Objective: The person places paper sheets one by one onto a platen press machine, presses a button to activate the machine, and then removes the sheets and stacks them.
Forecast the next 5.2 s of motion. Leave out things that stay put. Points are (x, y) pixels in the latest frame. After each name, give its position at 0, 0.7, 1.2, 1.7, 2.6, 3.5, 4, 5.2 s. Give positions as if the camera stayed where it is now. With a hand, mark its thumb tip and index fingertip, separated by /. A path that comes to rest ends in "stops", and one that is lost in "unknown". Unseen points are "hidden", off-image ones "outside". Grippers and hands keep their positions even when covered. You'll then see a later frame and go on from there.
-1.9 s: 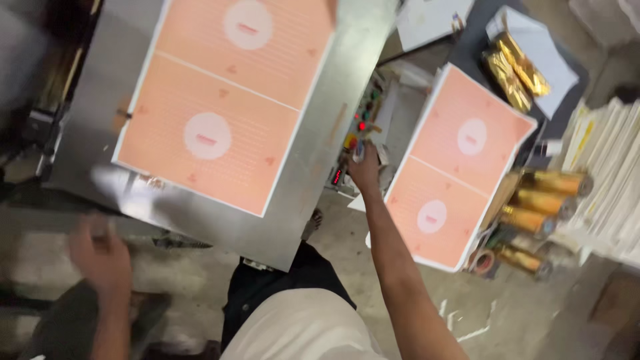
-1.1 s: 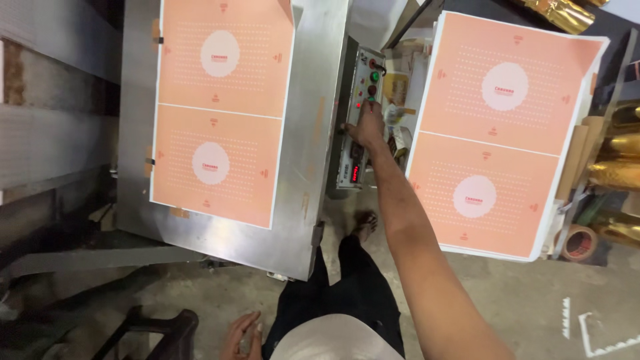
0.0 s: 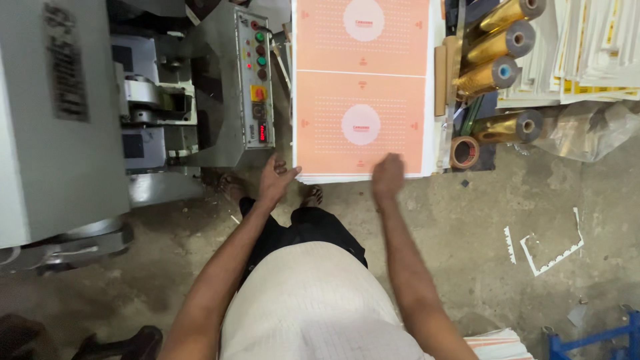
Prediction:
peach printed paper sheet: (362, 74) (367, 70) (311, 51) (49, 54) outside outside outside hidden
peach printed paper sheet: hidden (334, 151) (334, 151) (334, 151) (334, 151) (353, 65) outside outside
left hand: (302, 165)/(277, 148) (318, 132)/(313, 120) (150, 69)/(149, 51) (86, 157)/(82, 157) outside (307, 109)/(301, 95) (100, 87)/(99, 82) outside
right hand: (384, 157)/(386, 156) (379, 143)/(391, 131) (316, 87)/(324, 60) (188, 68)/(195, 50) (389, 128)/(396, 127) (397, 144)/(417, 128) (273, 35)/(276, 15) (352, 114)/(358, 109)

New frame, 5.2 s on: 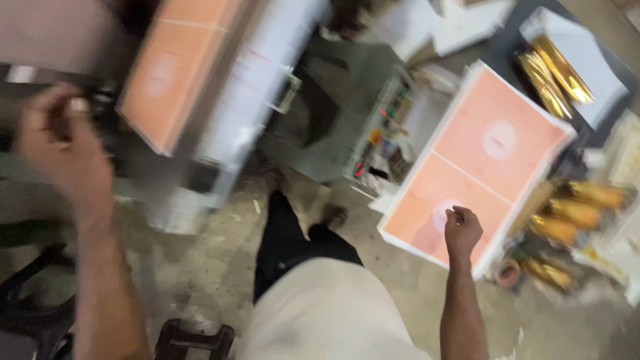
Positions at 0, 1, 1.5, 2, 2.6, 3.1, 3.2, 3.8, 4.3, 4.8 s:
peach printed paper sheet: (472, 177) (489, 186) (448, 55) (273, 59) (179, 12) (179, 12) (179, 12) (179, 12) (179, 12) hidden
peach printed paper sheet: hidden (475, 176) (475, 176) (475, 176) (475, 176) (475, 176) (473, 177) (476, 163) (369, 41) (271, 62)
left hand: (78, 109)/(73, 99) (436, 200)/(434, 184) (311, 109)/(310, 98) (199, 120)/(192, 117) (85, 77)/(84, 73) (383, 210)/(366, 182) (386, 219)/(381, 193) (455, 173)/(459, 155) (252, 106)/(248, 104) (175, 113)/(166, 111)
right hand: (450, 209)/(456, 207) (468, 249)/(486, 245) (456, 142)/(454, 124) (333, 110)/(343, 96) (427, 187)/(433, 181) (431, 239)/(433, 242) (420, 234)/(423, 237) (463, 212)/(473, 200) (412, 101)/(425, 84) (329, 110)/(336, 97)

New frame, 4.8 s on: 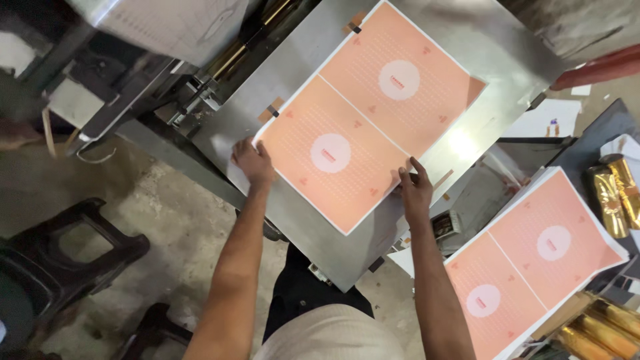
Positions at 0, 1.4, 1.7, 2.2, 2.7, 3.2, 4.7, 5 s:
peach printed paper sheet: (365, 116) hidden hidden (354, 44) hidden hidden hidden hidden
peach printed paper sheet: (518, 270) (535, 292) (553, 277) (475, 125) (366, 110) (326, 66) stops
peach printed paper sheet: hidden (513, 265) (513, 265) (513, 265) (513, 265) (513, 265) (555, 148) (413, 112)
left hand: (261, 134)/(254, 130) (462, 299)/(461, 280) (540, 293)/(548, 266) (333, 146)/(329, 142) (259, 130)/(253, 125) (236, 113)/(238, 106) (392, 159)/(391, 148) (298, 136)/(296, 130)
right hand: (402, 172)/(410, 160) (481, 340)/(501, 344) (498, 302)/(507, 288) (487, 188)/(505, 176) (399, 175)/(405, 163) (475, 276)/(482, 275) (518, 228)/(524, 212) (434, 160)/(448, 148)

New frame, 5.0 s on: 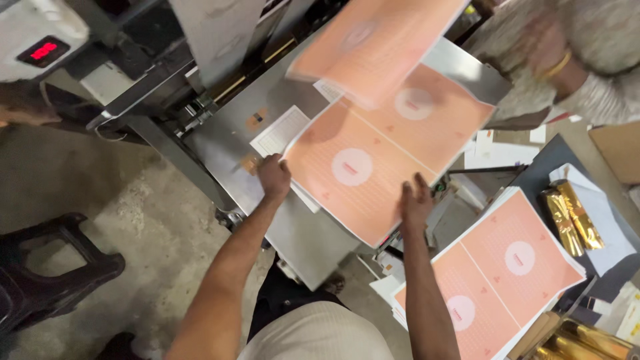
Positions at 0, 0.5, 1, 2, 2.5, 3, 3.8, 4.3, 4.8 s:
peach printed paper sheet: (385, 137) (340, 120) (403, 165) (403, 165) (403, 165) hidden hidden hidden hidden
peach printed paper sheet: (491, 285) (491, 285) (491, 285) (489, 284) (485, 281) (488, 284) (515, 307) (492, 271) (422, 153)
left hand: (285, 157)/(283, 153) (239, 137)/(231, 135) (338, 190)/(341, 185) (425, 315)/(431, 290) unknown
right hand: (407, 182)/(419, 172) (386, 196)/(390, 187) (468, 355)/(472, 359) (425, 319)/(433, 313) (432, 310)/(434, 311) (432, 313)/(436, 316) (458, 345)/(463, 347) (456, 336)/(459, 335) (430, 231)/(413, 222)

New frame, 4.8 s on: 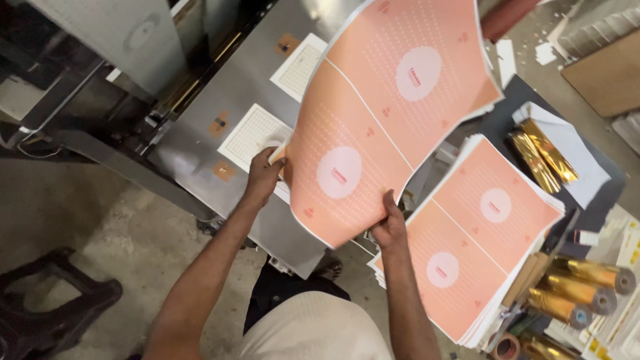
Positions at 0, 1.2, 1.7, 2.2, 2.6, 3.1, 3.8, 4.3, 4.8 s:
peach printed paper sheet: (372, 115) (296, 113) (306, 114) stops
peach printed paper sheet: (470, 237) (470, 237) (470, 237) (470, 237) (470, 237) (475, 241) (488, 244) (501, 162) (340, 114)
left hand: (285, 158)/(286, 149) (209, 146)/(201, 142) (171, 199)/(165, 190) (216, 331)/(211, 327) (339, 284)/(340, 266) (388, 266)/(389, 247) (451, 241)/(453, 231) (393, 176)/(395, 162) (250, 147)/(247, 144)
right hand: (393, 191)/(377, 187) (352, 182)/(354, 181) (378, 176)/(402, 164) (380, 171)/(402, 160) (450, 281)/(457, 280) (431, 298)/(432, 294) (468, 305)/(481, 299) (484, 231)/(479, 214) (373, 151)/(384, 140)

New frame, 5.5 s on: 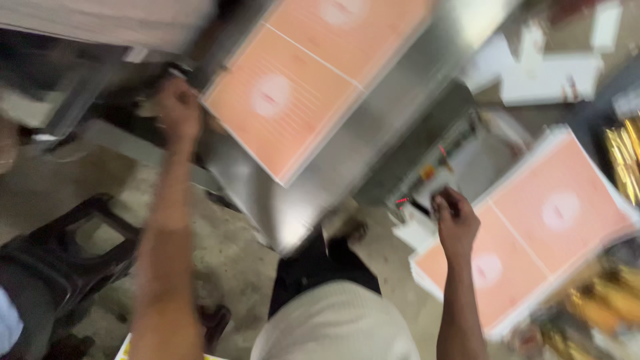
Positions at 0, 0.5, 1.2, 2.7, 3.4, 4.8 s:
peach printed paper sheet: (520, 240) (520, 240) (536, 248) (316, 53) hidden hidden
peach printed paper sheet: hidden hidden (486, 313) (486, 313) (536, 255) (370, 86)
left hand: (196, 83)/(188, 82) (427, 250)/(415, 213) (515, 261)/(519, 243) (204, 97)/(204, 85) (424, 262)/(425, 237) (267, 123)/(262, 119)
right hand: (442, 202)/(448, 193) (488, 309)/(489, 312) (503, 297)/(510, 287) (454, 221)/(460, 215) (460, 290)/(462, 293) (413, 122)/(424, 111)

